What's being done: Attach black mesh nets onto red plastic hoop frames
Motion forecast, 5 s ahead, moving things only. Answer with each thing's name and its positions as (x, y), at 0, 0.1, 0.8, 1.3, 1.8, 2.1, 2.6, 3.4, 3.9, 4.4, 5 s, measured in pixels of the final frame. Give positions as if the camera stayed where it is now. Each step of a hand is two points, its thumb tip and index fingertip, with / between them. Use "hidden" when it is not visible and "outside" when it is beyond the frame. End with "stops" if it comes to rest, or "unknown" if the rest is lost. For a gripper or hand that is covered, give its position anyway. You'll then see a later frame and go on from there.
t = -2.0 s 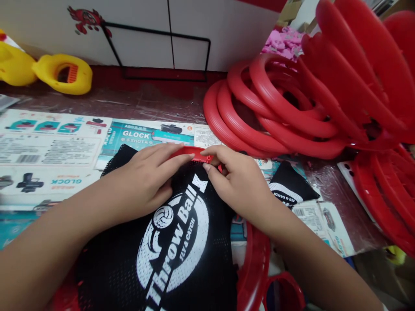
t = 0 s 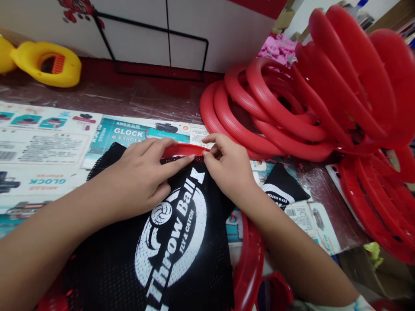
black mesh net with Throw Ball logo: (162, 238) (163, 238) (163, 237) (150, 246) (154, 250) (159, 246) (161, 243) (162, 244) (152, 253) (163, 251) (161, 255)
red plastic hoop frame: (156, 246) (156, 246) (157, 246) (146, 251) (152, 254) (156, 251) (159, 248) (158, 248) (146, 255) (158, 254) (155, 258)
left hand: (166, 174)/(191, 156) (166, 174)/(191, 157) (169, 173)/(188, 154) (160, 161)/(171, 148) (179, 172)/(181, 145) (181, 176)/(189, 159) (180, 176)/(190, 164) (180, 175)/(191, 159) (159, 170)/(174, 160) (154, 169)/(160, 150) (155, 171)/(152, 153)
right hand: (210, 153)/(201, 143) (209, 151)/(201, 141) (211, 152)/(200, 147) (195, 191)/(209, 198) (201, 172)/(192, 159) (207, 161)/(196, 146) (207, 155)/(197, 145) (205, 159)/(192, 155) (195, 177)/(187, 173) (202, 183)/(195, 170) (196, 195)/(203, 186)

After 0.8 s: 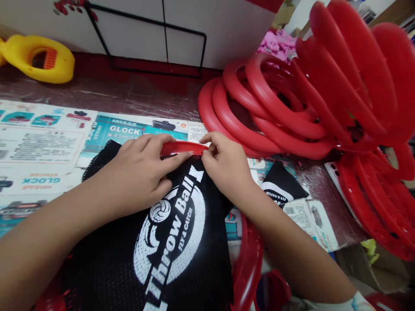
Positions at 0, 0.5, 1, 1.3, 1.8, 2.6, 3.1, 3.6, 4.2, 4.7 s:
black mesh net with Throw Ball logo: (161, 236) (148, 245) (151, 249) (156, 245) (158, 242) (159, 243) (149, 252) (161, 250) (158, 254) (160, 254)
red plastic hoop frame: (154, 244) (143, 250) (149, 253) (153, 250) (157, 247) (156, 247) (143, 254) (155, 253) (152, 257) (154, 256)
left hand: (167, 171)/(186, 152) (157, 159)/(168, 146) (177, 170)/(179, 142) (179, 174)/(187, 157) (178, 174)/(188, 162) (178, 173)/(189, 157) (156, 168)/(171, 158) (151, 167)/(157, 148) (152, 169)/(149, 151) (172, 179)/(178, 157)
right hand: (209, 150)/(198, 144) (193, 189)/(207, 196) (199, 170)/(190, 157) (206, 159)/(194, 144) (206, 153)/(195, 142) (203, 157)/(190, 153) (192, 175)/(185, 171) (200, 181)/(193, 168) (194, 193)/(201, 184) (202, 180)/(198, 182)

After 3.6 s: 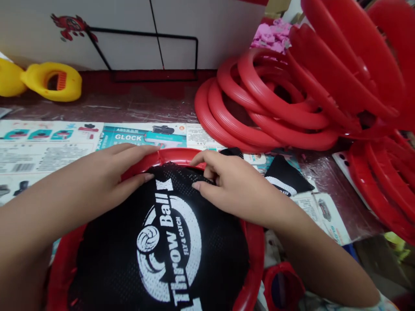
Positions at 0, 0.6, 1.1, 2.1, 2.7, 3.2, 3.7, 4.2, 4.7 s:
black mesh net with Throw Ball logo: (164, 244) (162, 248) (164, 247) (168, 252) (174, 246) stops
red plastic hoop frame: (159, 246) (156, 250) (158, 249) (163, 258) (166, 251) (166, 251) (166, 248) (167, 247) (168, 251)
left hand: (152, 169)/(157, 151) (153, 170)/(151, 154) (171, 178)/(177, 158) (172, 160)/(179, 163) (182, 159)/(177, 164) (183, 158)/(173, 168) (183, 160)/(174, 170) (183, 159)/(173, 170) (176, 156)/(169, 166)
right hand: (198, 179)/(190, 167) (193, 191)/(199, 182) (201, 178)/(198, 181) (198, 171)/(184, 161) (201, 159)/(188, 144) (204, 159)/(189, 142) (208, 161)/(202, 144) (207, 160)/(201, 144) (203, 164)/(192, 147)

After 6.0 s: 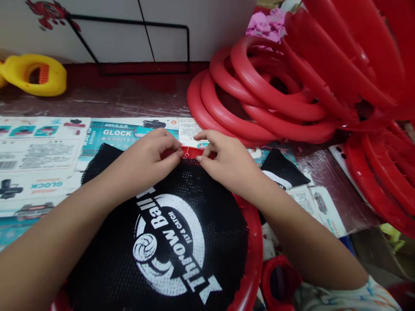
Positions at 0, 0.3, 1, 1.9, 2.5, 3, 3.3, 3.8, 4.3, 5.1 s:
black mesh net with Throw Ball logo: (165, 239) (164, 240) (166, 240) (174, 236) (175, 235) (174, 235) (175, 233) (171, 236) (172, 233) (171, 232)
red plastic hoop frame: (161, 244) (159, 243) (161, 245) (169, 241) (170, 239) (170, 239) (170, 237) (165, 239) stops
left hand: (182, 150)/(180, 158) (188, 157)/(190, 161) (169, 158)/(166, 159) (184, 153)/(178, 161) (184, 153)/(177, 163) (184, 155)/(174, 164) (183, 153)/(175, 163) (178, 167)/(180, 160) (189, 183)/(192, 152) (187, 180)/(190, 152)
right hand: (204, 156)/(191, 140) (204, 156)/(190, 139) (202, 174)/(213, 178) (204, 157)/(209, 164) (207, 157)/(208, 164) (209, 156)/(210, 164) (208, 156)/(209, 163) (218, 167)/(227, 172) (224, 161)/(221, 168) (223, 161)/(220, 168)

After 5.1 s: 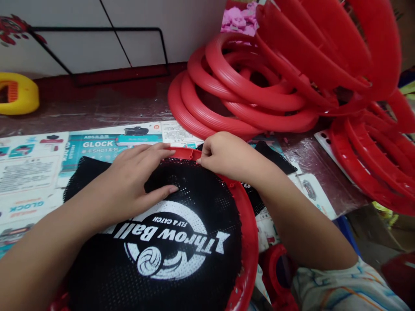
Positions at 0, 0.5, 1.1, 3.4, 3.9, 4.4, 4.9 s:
right hand: (208, 159)/(206, 166) (218, 170)/(221, 177) (222, 167)/(220, 173) unknown

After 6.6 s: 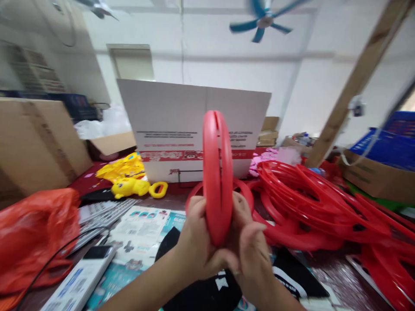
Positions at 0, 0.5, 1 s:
red plastic hoop frame: (212, 177) hidden outside
red plastic hoop cover ring: (226, 175) hidden outside

